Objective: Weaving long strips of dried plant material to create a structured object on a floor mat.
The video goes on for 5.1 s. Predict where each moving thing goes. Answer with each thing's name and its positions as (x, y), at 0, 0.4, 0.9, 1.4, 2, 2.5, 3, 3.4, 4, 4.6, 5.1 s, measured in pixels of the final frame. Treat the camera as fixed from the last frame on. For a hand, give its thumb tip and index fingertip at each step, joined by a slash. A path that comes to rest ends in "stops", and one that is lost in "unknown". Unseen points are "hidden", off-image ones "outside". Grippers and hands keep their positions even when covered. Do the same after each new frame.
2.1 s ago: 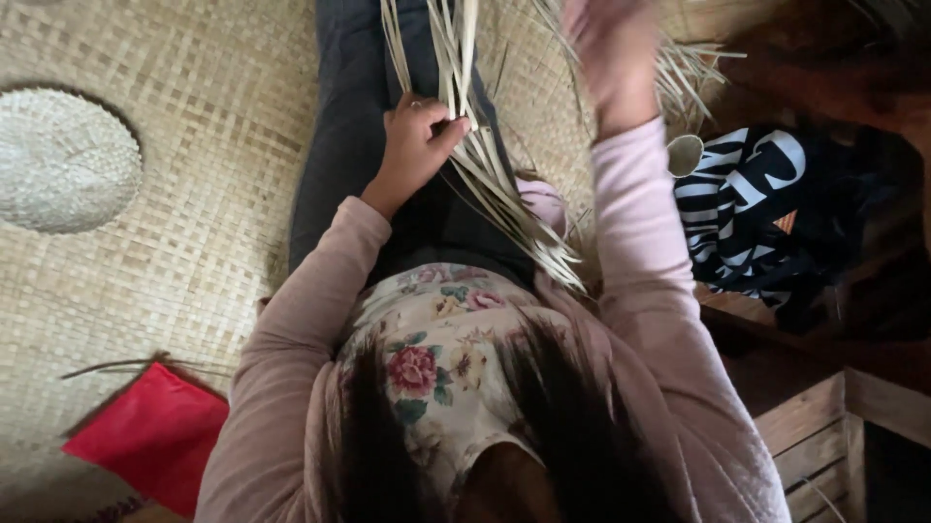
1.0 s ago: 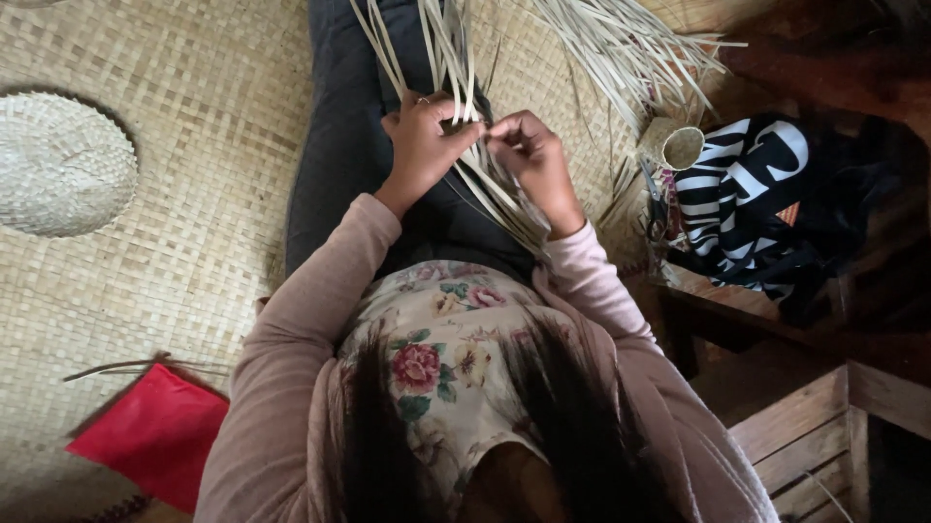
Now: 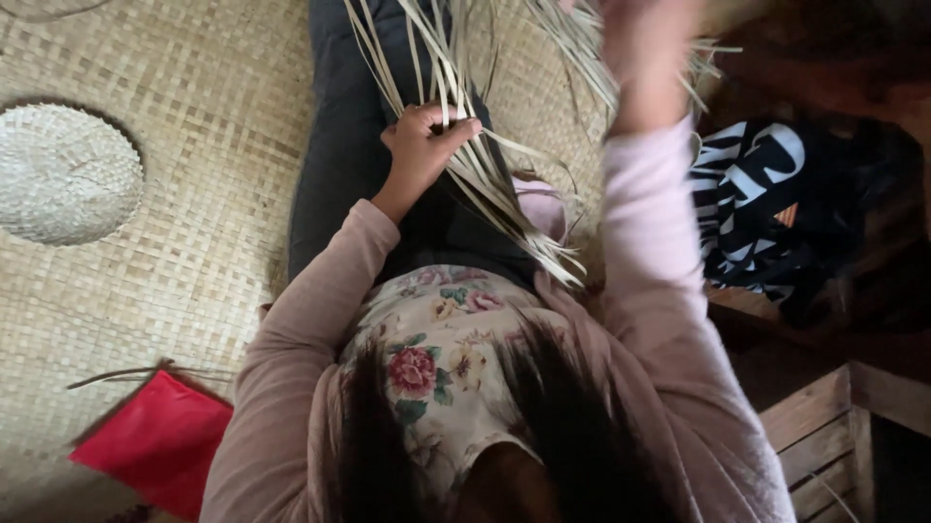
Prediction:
partly woven bundle of dried strips: (457, 134) (448, 139) (427, 139) (431, 125) (436, 114) (451, 123) (452, 141) (445, 135) (442, 124) stops
single long dried strip: hidden hidden hidden hidden hidden hidden hidden (614, 121) (512, 147) (527, 109) (568, 156)
left hand: (476, 121)/(466, 129) (458, 81)/(447, 85) outside (427, 89)/(433, 91) (426, 70)/(434, 75) outside (483, 160)/(499, 156) (475, 162)/(492, 153) (437, 48)/(465, 45) (537, 135)/(539, 131) (464, 240)/(441, 262)
right hand: outside/(633, 9) (464, 183)/(473, 144) (469, 188)/(474, 152) (473, 124)/(463, 99) (455, 120)/(459, 121) (536, 79)/(526, 59) (500, 99)/(509, 94) (620, 91)/(626, 85) (577, 214)/(584, 219) (573, 141)/(505, 147) (597, 113)/(580, 111)

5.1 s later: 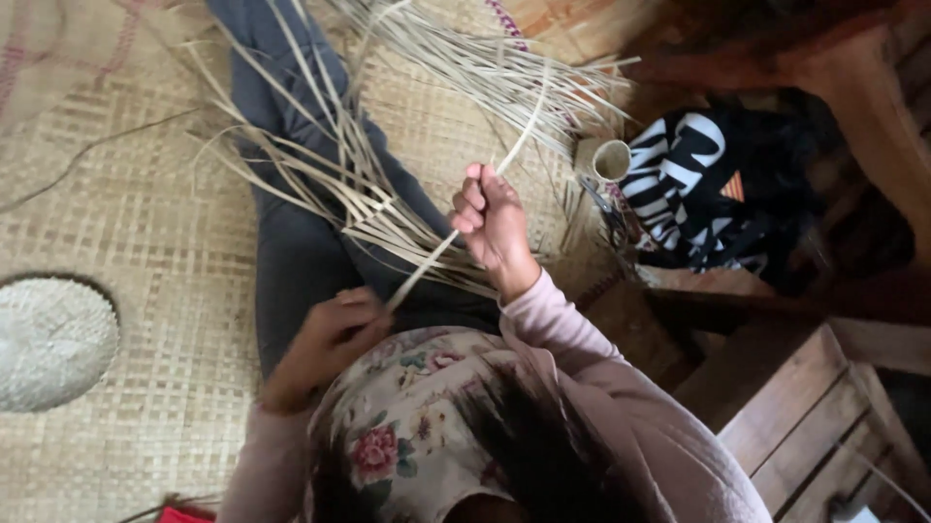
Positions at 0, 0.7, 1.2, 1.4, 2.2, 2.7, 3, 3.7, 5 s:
partly woven bundle of dried strips: (371, 214) (371, 214) (380, 212) (376, 214) (382, 206) (382, 203) (382, 202) (380, 206) (387, 195)
single long dried strip: (468, 215) (401, 173) (369, 201) (349, 215) (347, 224) (338, 228) (321, 222) (317, 214) (369, 247)
left hand: (389, 320)/(374, 346) (214, 290)/(223, 303) (363, 223)/(364, 209) (364, 222)/(365, 209) (364, 218)/(351, 204) (359, 212)/(361, 205) (357, 210)/(355, 209) (360, 203)/(360, 194) (369, 194)/(361, 196)
right hand: (490, 167)/(472, 170) (529, 92)/(490, 81) (375, 191)/(354, 173) (365, 216)/(355, 205) (370, 209)/(370, 199) (365, 204)/(369, 199) (368, 201)/(356, 187) (378, 211)/(364, 206) (363, 170)/(366, 172)

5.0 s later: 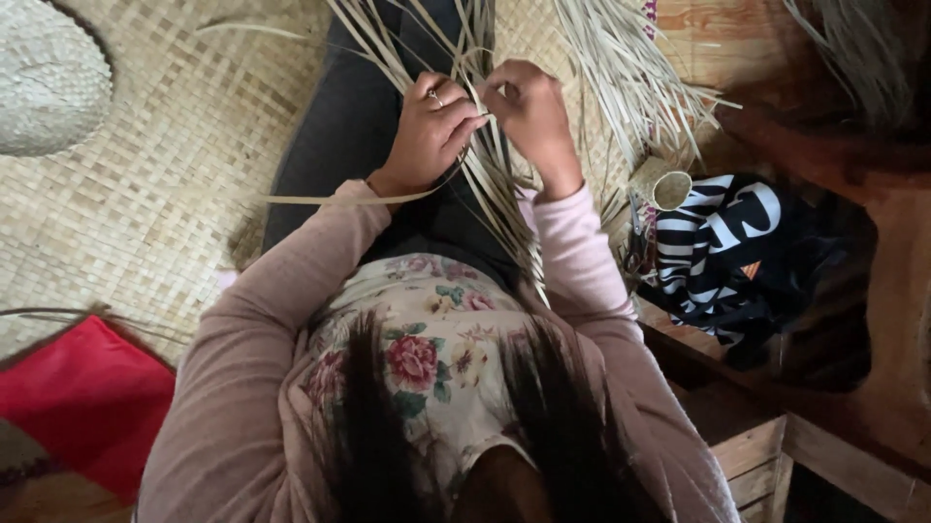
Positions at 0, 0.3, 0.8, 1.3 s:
right hand: (483, 92)/(486, 96) (473, 86)/(481, 92) (479, 89)/(488, 98) (484, 126)/(483, 124)

